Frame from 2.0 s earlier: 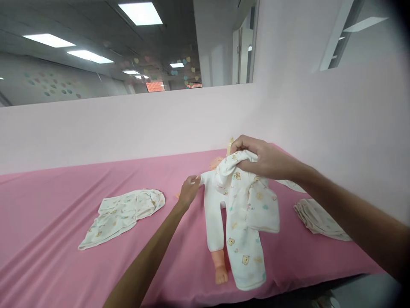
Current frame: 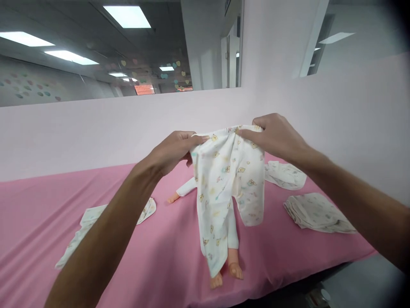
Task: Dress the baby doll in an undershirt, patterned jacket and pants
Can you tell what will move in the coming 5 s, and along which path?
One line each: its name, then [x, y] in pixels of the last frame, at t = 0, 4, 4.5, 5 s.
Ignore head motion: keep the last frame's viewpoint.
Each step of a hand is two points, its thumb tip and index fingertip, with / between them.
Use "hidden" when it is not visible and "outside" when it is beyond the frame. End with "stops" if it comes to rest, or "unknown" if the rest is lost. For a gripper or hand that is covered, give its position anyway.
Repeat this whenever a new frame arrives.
patterned baby pants: [225, 175] [102, 279] [95, 263] [95, 263]
left hand: [210, 138]/[198, 151] [80, 273]/[64, 281] unknown

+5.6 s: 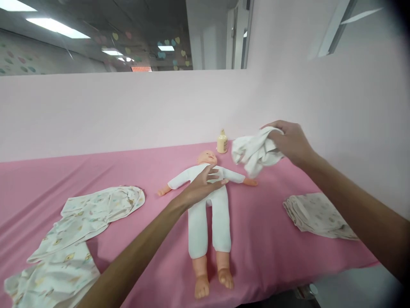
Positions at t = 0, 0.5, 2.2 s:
white patterned baby jacket: [258, 151] [230, 167] [214, 198]
left hand: [225, 182]/[220, 166] [194, 155]/[196, 149] [198, 172]/[195, 175]
right hand: [271, 133]/[262, 132] [282, 113]/[280, 116] [267, 160]/[267, 163]

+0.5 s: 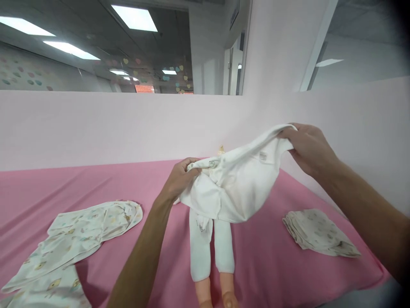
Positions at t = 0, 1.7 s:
white patterned baby jacket: [236, 181] [223, 212]
left hand: [203, 170]/[202, 164] [210, 185]/[206, 188]
right hand: [279, 137]/[277, 139] [268, 176]/[268, 178]

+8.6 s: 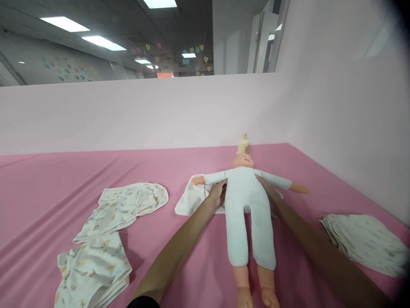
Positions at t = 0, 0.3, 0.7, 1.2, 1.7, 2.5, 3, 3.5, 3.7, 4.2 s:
white patterned baby jacket: [197, 198] [197, 198] [206, 199] [200, 195] [205, 195] [215, 187] [215, 187] [269, 195] [266, 193] [263, 191]
baby doll with white body: [246, 201] [247, 202] [247, 204] [248, 200] [249, 201] [246, 199] [238, 198] [234, 196] [233, 197] [225, 198]
left hand: [229, 179]/[229, 181] [217, 187]/[217, 187] [192, 181]/[187, 182] [187, 172]/[185, 174] [210, 172]/[209, 175] [206, 172]/[208, 172] [268, 189]/[273, 181] [265, 176]/[266, 170] [264, 177]/[265, 170] [257, 178]/[258, 175]

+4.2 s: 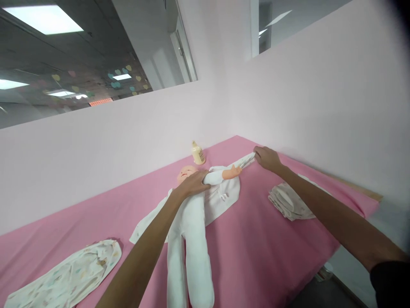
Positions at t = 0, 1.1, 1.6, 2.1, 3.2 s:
left hand: [208, 185]/[209, 182] [217, 185]/[214, 181] [224, 176]/[225, 167] [226, 176]/[223, 174] [211, 183]/[214, 182]
right hand: [257, 155]/[254, 157] [216, 187]/[216, 178] [221, 177]/[222, 172] unknown

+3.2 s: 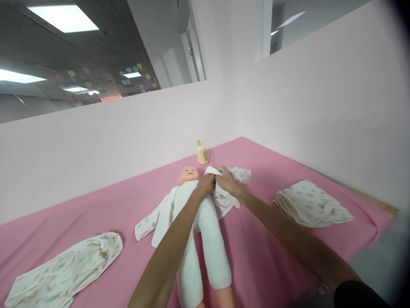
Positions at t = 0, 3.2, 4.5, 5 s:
white patterned baby jacket: [221, 199] [205, 204] stops
left hand: [214, 183]/[217, 182] [164, 183]/[165, 190] [179, 181]/[176, 191] [179, 183]/[184, 187]
right hand: [219, 176]/[216, 174] [196, 179]/[195, 183] stops

